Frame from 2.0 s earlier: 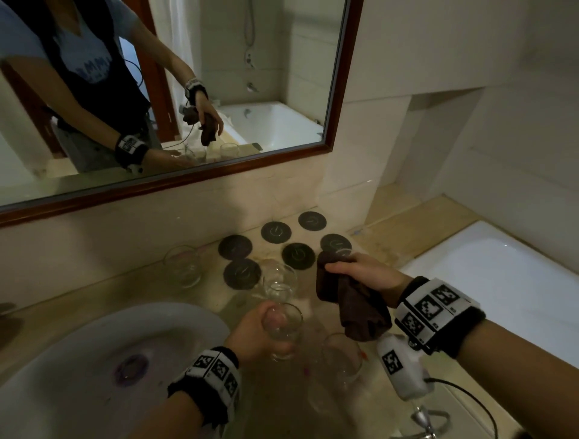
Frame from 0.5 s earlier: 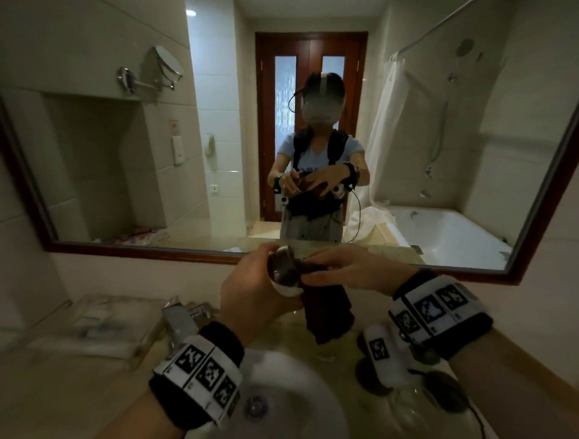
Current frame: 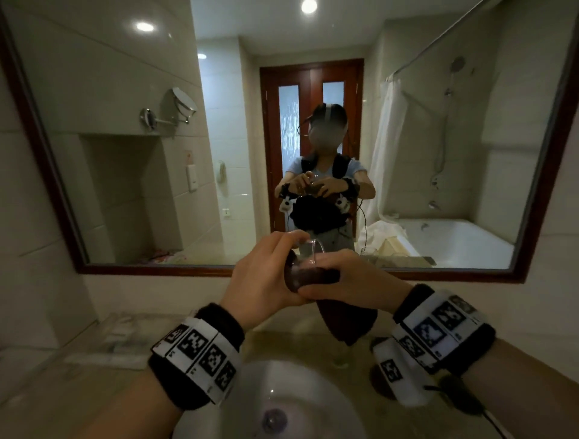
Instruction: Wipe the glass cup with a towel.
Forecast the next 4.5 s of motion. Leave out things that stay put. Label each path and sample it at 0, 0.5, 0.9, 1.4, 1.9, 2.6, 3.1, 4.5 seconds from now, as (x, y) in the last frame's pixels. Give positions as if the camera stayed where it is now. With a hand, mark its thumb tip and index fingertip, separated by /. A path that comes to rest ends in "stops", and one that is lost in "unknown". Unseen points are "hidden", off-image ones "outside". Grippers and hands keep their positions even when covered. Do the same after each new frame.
dark brown towel: (339, 306) (327, 248) (355, 272) (348, 275) (339, 283) (346, 277) (343, 263) (370, 303)
clear glass cup: (305, 266) (319, 239) (329, 231) (319, 228) (321, 224) (320, 223) (327, 223) (305, 249)
left hand: (316, 295)/(308, 234) (309, 203)/(324, 212) (329, 200)/(326, 203) (322, 210)/(333, 216) (334, 206)/(333, 207) (329, 206)/(332, 208) (340, 205)/(346, 205) (308, 228)/(316, 233)
right hand: (297, 290)/(296, 279) (320, 266)/(306, 241) (330, 252)/(325, 249) (325, 257)/(309, 255) (318, 264)/(311, 241) (324, 258)/(313, 242) (333, 263)/(317, 231) (352, 301)/(329, 281)

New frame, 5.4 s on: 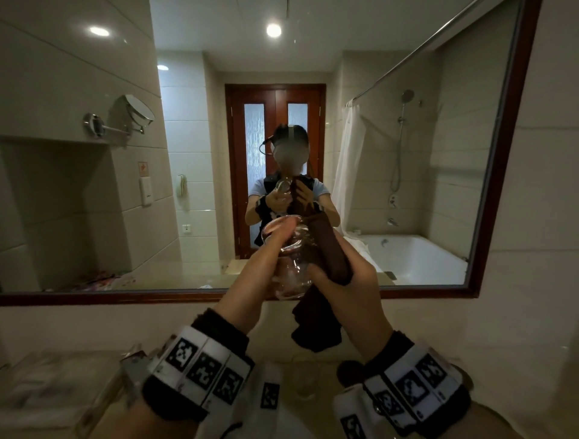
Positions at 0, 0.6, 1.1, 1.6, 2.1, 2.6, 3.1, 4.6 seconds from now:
dark brown towel: (324, 285) (321, 260) (325, 281) (319, 296) (315, 296) (318, 284) (335, 317) (360, 313)
clear glass cup: (291, 259) (292, 250) (294, 249) (288, 263) (286, 274) (288, 270) (277, 264) (325, 298)
left hand: (296, 218)/(307, 234) (275, 226)/(300, 241) (280, 217)/(299, 231) (277, 232)/(300, 240) (286, 240)/(305, 246) (300, 239)/(307, 239) (291, 236)/(287, 235) (336, 319)/(327, 262)
right hand: (306, 264)/(313, 228) (310, 251)/(309, 210) (304, 259)/(306, 226) (296, 270)/(305, 237) (293, 276)/(298, 238) (300, 265)/(307, 231) (323, 306)/(315, 289) (346, 304)/(338, 302)

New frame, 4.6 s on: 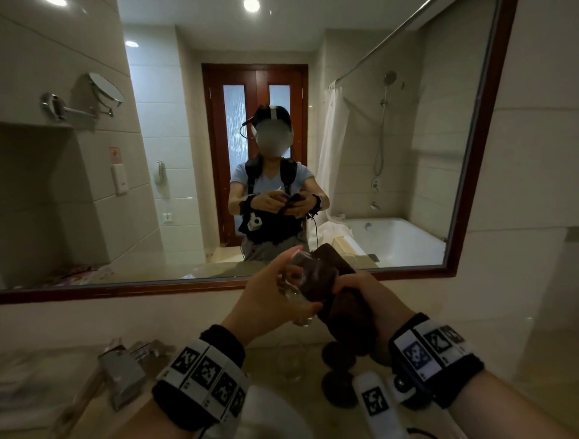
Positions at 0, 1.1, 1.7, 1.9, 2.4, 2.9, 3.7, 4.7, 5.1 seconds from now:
dark brown towel: (342, 299) (462, 402) outside outside outside outside (460, 415) (335, 329) (315, 310)
clear glass cup: (306, 285) (365, 431) outside outside outside outside outside hidden hidden
clear glass cup: hidden outside outside outside outside outside (385, 409) (296, 291) (294, 288)
left hand: (318, 306)/(308, 248) outside/(362, 411) outside/(361, 427) outside/(368, 435) outside outside (416, 432)/(386, 387) (312, 318)/(289, 272) (307, 312)/(288, 260)
right hand: (328, 290)/(320, 288) (460, 392)/(461, 395) (450, 430)/(440, 422) (446, 428)/(433, 419) (460, 422)/(445, 411) outside (451, 395)/(431, 372) (292, 300)/(293, 307) (294, 312)/(286, 298)

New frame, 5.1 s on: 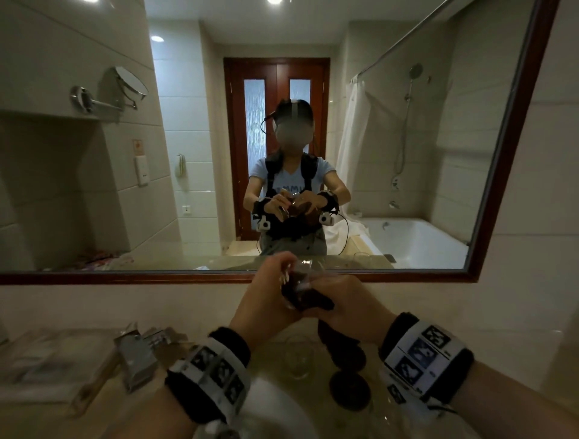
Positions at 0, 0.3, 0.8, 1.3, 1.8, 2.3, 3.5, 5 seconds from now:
dark brown towel: (324, 308) (286, 250) (302, 308) (306, 295) (296, 306) (300, 290) (292, 320) (324, 312)
clear glass cup: (302, 284) (279, 249) (282, 263) (273, 243) (274, 244) (279, 246) (284, 249) (283, 281)
left hand: (315, 309)/(298, 255) (262, 216)/(285, 231) (268, 231)/(279, 243) (265, 228)/(287, 228) (281, 231)/(294, 234) (292, 231)/(301, 236) (304, 244)/(306, 243) (307, 278)/(309, 258)
right hand: (302, 309)/(294, 294) (291, 270)/(273, 252) (281, 283)/(279, 280) (287, 269)/(277, 259) (279, 284)/(267, 265) (284, 286)/(268, 257) (283, 293)/(273, 277) (294, 318)/(302, 250)

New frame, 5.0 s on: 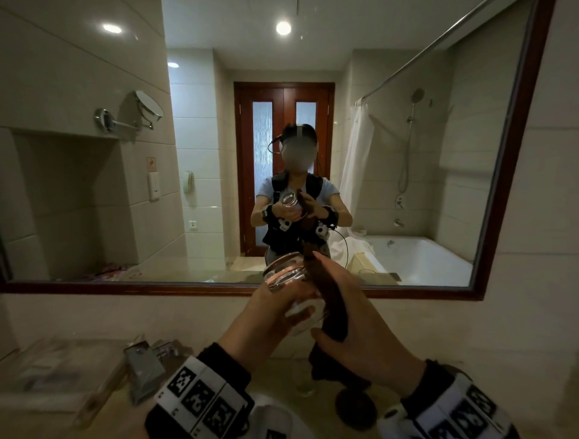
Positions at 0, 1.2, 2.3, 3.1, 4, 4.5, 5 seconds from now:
dark brown towel: (333, 321) (312, 273) (305, 290) (323, 287) (329, 290) (322, 288) (320, 296)
clear glass cup: (294, 290) (295, 286) (277, 291) (292, 286) (294, 272) (293, 285) (286, 292)
left hand: (316, 287)/(318, 270) (296, 263)/(307, 271) (272, 264)/(290, 271) (287, 260)/(299, 275) (274, 239)/(304, 253) (287, 253)/(308, 259) (301, 263)/(301, 260)
right hand: (304, 326)/(312, 262) (306, 276)/(303, 245) (285, 293)/(287, 251) (303, 278)/(304, 252) (310, 271)/(311, 245) (295, 282)/(302, 248) (296, 284)/(298, 254)

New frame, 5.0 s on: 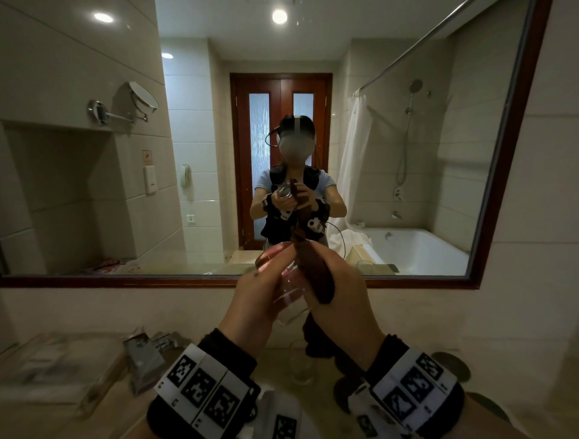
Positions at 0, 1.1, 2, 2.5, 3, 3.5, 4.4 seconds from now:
dark brown towel: (318, 285) (346, 317) (339, 325) (369, 343) outside outside outside
clear glass cup: (284, 281) (281, 307) (304, 291) (338, 286) (375, 356) (397, 400) outside
left hand: (298, 252)/(298, 249) (304, 294)/(294, 271) (312, 305)/(304, 262) (364, 316)/(335, 274) (396, 403)/(371, 330) (424, 422)/(401, 368) outside
right hand: (294, 273)/(296, 243) (334, 305)/(312, 273) (323, 305)/(312, 295) (359, 316)/(363, 319) (388, 392)/(393, 393) (578, 411)/(564, 411) (527, 419)/(526, 415)

